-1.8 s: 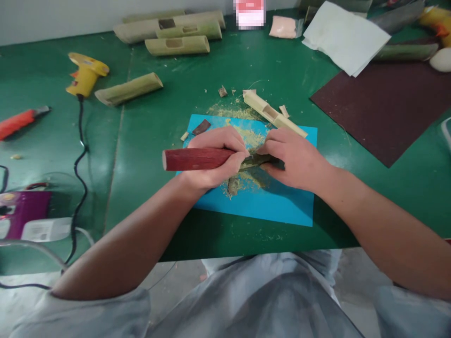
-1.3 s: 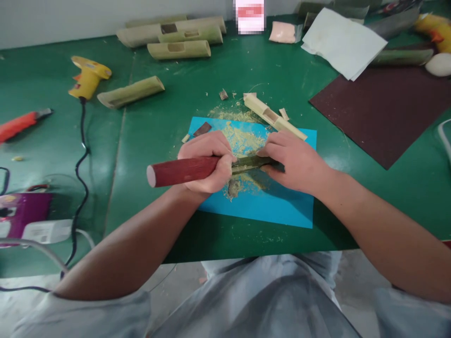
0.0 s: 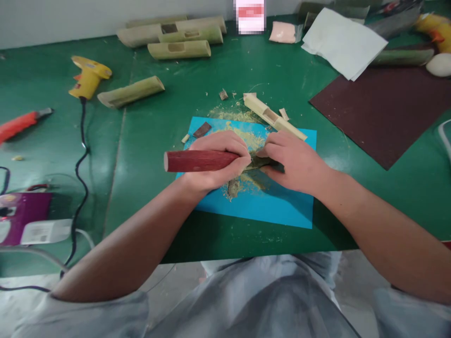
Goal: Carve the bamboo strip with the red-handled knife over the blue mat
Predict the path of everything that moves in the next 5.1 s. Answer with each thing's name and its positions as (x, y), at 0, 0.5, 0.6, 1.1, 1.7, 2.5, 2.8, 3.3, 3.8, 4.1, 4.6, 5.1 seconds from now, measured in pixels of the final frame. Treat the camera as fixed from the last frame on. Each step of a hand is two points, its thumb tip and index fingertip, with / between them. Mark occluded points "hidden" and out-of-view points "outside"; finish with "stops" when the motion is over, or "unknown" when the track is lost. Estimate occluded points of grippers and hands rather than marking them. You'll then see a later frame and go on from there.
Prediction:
carving knife with dark red wooden handle: (204, 161) (186, 163) (184, 163) (201, 157) (196, 161) (203, 157) (206, 158) (206, 158) (203, 156) (206, 156) (205, 157) (191, 162)
left hand: (251, 160)/(249, 165) (233, 151)/(228, 162) (231, 152)/(225, 162) (251, 159)/(248, 157) (244, 154)/(239, 166) (251, 157)/(246, 160) (252, 161)/(250, 160) (250, 167)/(249, 162) (247, 165)/(246, 160) (249, 166)/(246, 159) (250, 165)/(248, 160) (242, 157)/(234, 166)

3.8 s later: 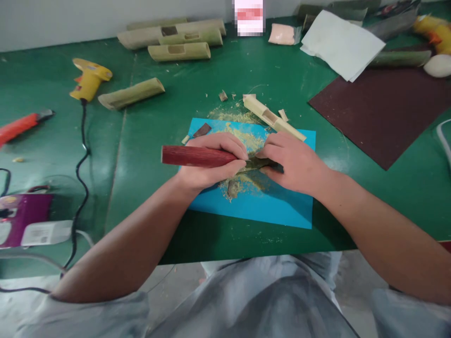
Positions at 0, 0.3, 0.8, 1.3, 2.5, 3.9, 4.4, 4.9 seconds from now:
carving knife with dark red wooden handle: (203, 158) (205, 158) (204, 158) (190, 163) (183, 155) (202, 159) (191, 156) (182, 156)
left hand: (246, 166)/(245, 161) (248, 167)/(246, 160) (249, 166)/(247, 161) (241, 158)/(234, 167) (230, 147)/(227, 160) (239, 160)/(236, 156) (237, 155)/(235, 163) (226, 151)/(228, 161)

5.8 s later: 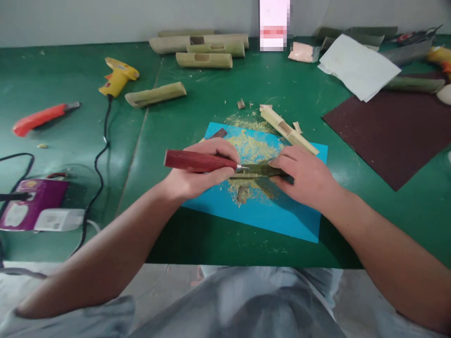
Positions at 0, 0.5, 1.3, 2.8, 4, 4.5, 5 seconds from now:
left hand: (235, 176)/(239, 165) (225, 172)/(224, 153) (222, 170)/(220, 152) (209, 180)/(223, 160) (214, 181)/(227, 164) (214, 172)/(225, 162) (215, 175)/(228, 163)

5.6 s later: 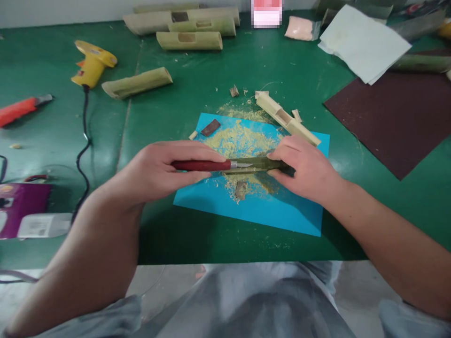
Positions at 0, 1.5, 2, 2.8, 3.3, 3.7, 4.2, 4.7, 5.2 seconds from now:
carving knife with dark red wooden handle: (207, 166) (213, 164) (215, 165) (219, 167) (220, 169) (218, 164) (218, 170) (223, 173) (215, 157)
left hand: (211, 173)/(225, 162) (217, 172)/(234, 160) (219, 172)/(236, 161) (222, 173)/(240, 161) (223, 174)/(241, 163) (217, 168)/(235, 158) (218, 173)/(236, 165) (220, 177)/(242, 167) (222, 164)/(236, 148)

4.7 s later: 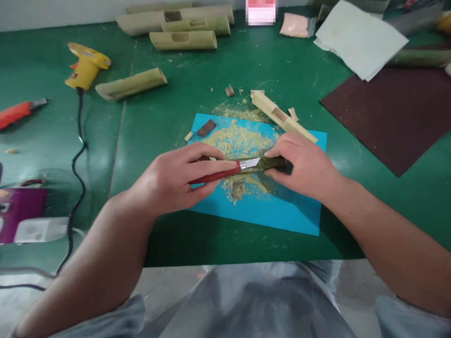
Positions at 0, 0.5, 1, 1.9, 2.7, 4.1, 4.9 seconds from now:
carving knife with dark red wooden handle: (218, 174) (210, 158) (217, 161) hidden (198, 171) (209, 165) (206, 165)
left hand: (216, 178)/(238, 167) (218, 165)/(232, 148) (221, 168)/(237, 153) unknown
right hand: (269, 168)/(268, 162) (261, 165)/(258, 163) (263, 159)/(262, 169) (266, 170)/(263, 162) (265, 171)/(262, 163) stops

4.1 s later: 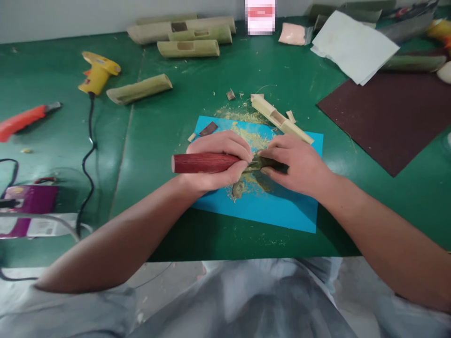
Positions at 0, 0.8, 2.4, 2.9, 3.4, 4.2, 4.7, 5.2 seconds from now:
carving knife with dark red wooden handle: (211, 162) (208, 163) hidden (213, 166) (199, 169) (201, 163) (188, 162) (199, 164)

